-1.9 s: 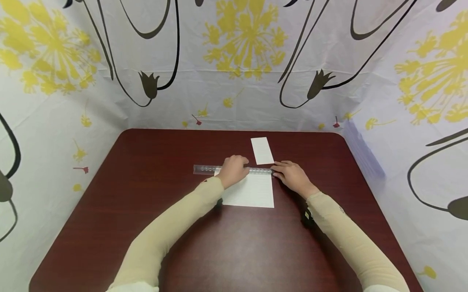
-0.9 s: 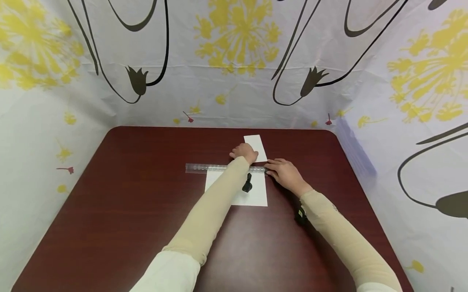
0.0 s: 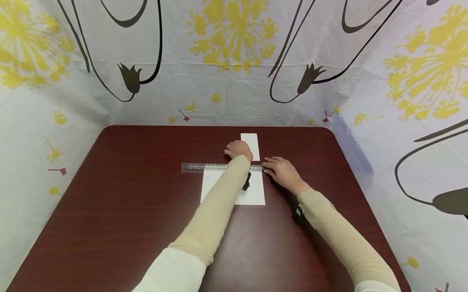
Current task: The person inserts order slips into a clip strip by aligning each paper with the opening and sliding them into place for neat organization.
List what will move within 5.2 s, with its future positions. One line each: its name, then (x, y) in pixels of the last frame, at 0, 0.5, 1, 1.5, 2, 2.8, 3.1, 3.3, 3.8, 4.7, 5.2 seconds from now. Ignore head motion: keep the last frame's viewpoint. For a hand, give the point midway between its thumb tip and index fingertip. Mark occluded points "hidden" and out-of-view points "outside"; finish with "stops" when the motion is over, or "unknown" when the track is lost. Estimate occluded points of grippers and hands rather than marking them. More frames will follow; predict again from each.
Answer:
white lined paper slip: (250, 147) (249, 147) (250, 145) (251, 146) (249, 146) (249, 145) (249, 145) (250, 143) (247, 137) (234, 133) (216, 136)
left hand: (247, 151) (246, 149) (246, 150) (245, 149) (245, 149) (243, 150) (242, 149) (242, 147) (239, 141) (224, 138) (209, 143)

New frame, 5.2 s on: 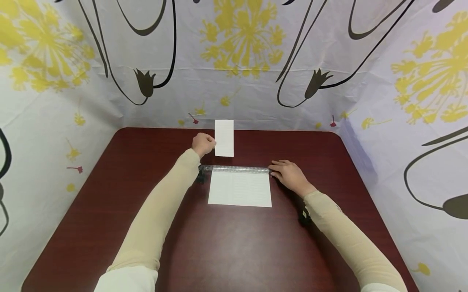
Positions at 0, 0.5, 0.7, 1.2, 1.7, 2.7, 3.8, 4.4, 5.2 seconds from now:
white lined paper slip: (224, 138) (214, 140) (212, 141) (201, 146) (196, 149) (183, 160) (178, 175) (176, 180) (179, 184)
left hand: (218, 145) (209, 147) (207, 147) (196, 151) (190, 155) (177, 166) (172, 180) (171, 186) (172, 190)

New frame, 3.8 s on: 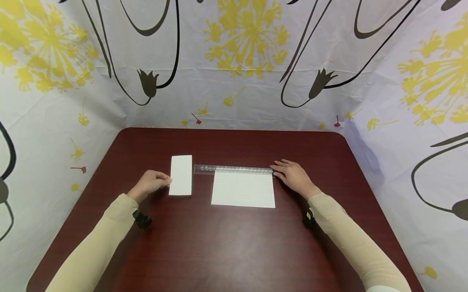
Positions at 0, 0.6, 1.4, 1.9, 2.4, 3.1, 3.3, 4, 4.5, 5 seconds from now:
white lined paper slip: (181, 175) (179, 180) (182, 184) (183, 184) (184, 184) (190, 185) stops
left hand: (175, 181) (174, 187) (175, 191) (176, 190) (179, 189) (183, 188) stops

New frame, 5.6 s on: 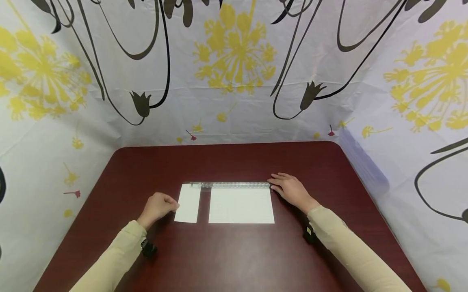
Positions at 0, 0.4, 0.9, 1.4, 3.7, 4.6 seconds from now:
left hand: (181, 207) (181, 207) (182, 207) (182, 207) (198, 215) (199, 215)

